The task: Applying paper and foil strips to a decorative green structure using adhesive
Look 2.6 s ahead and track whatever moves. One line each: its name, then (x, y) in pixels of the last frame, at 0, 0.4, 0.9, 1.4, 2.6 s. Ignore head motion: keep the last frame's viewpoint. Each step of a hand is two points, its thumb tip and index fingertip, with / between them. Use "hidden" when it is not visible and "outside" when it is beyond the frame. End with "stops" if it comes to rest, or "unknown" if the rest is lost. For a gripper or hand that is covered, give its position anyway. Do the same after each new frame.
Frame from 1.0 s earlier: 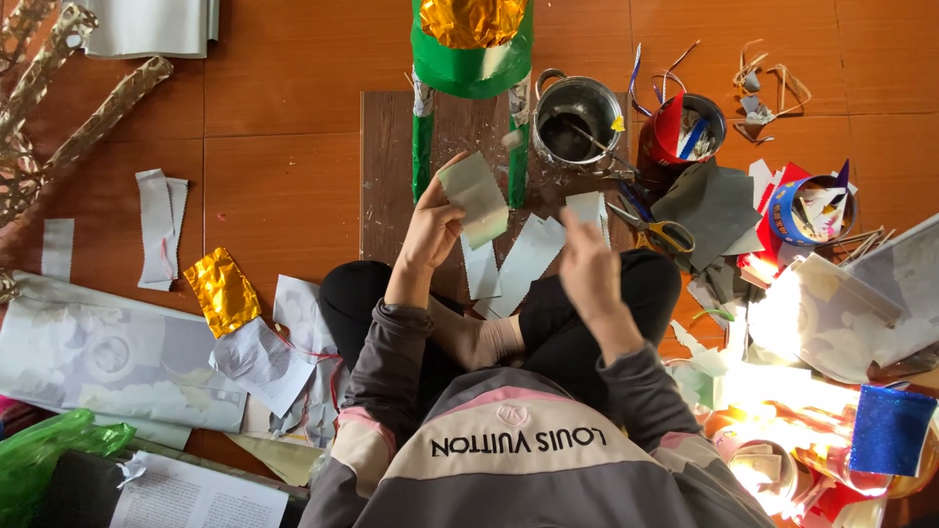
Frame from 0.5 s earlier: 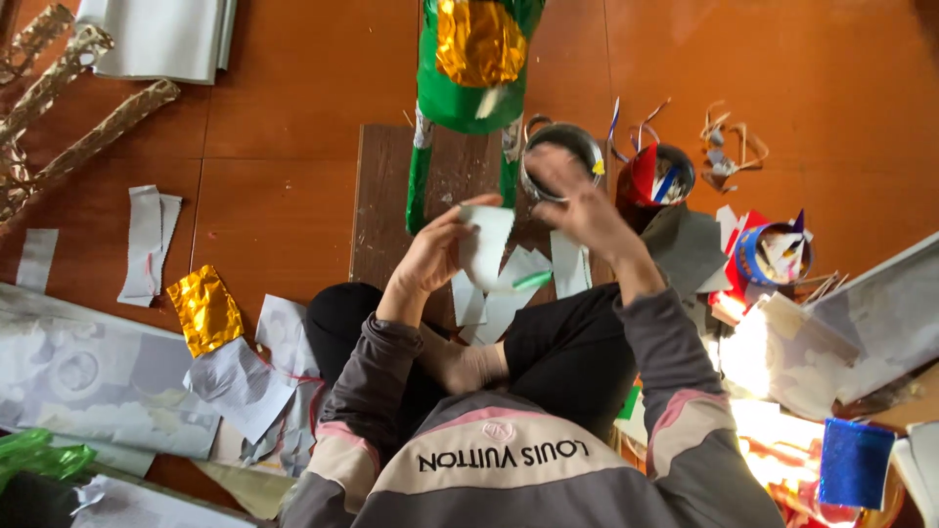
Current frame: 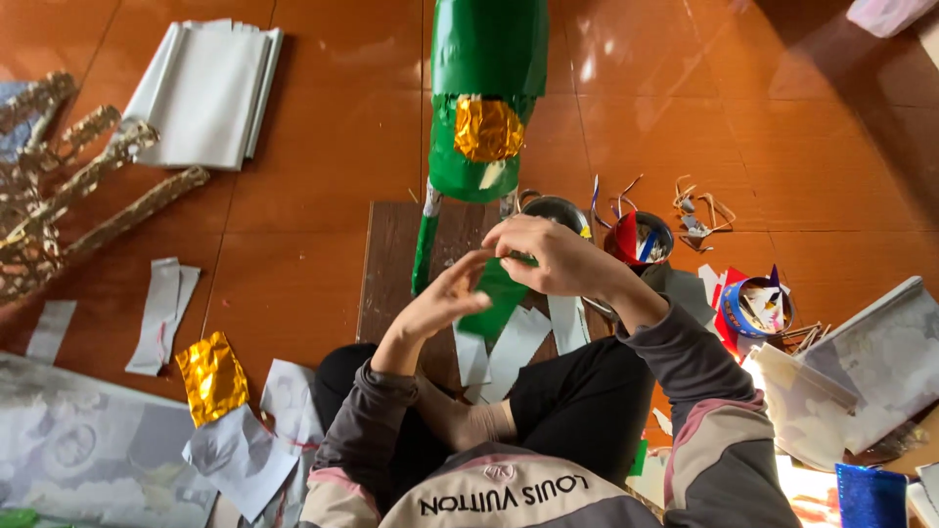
green paper strip: (494, 293) (502, 160) (468, 88) (471, 91) (473, 99)
left hand: (490, 299)/(501, 253) (419, 192)/(407, 178) (378, 84)/(384, 87) (401, 65)/(409, 68) (443, 65)/(433, 70)
right hand: (504, 260)/(507, 263) (636, 127)/(624, 123) (560, 98)/(568, 85) (533, 96)/(523, 95) (504, 86)/(503, 100)

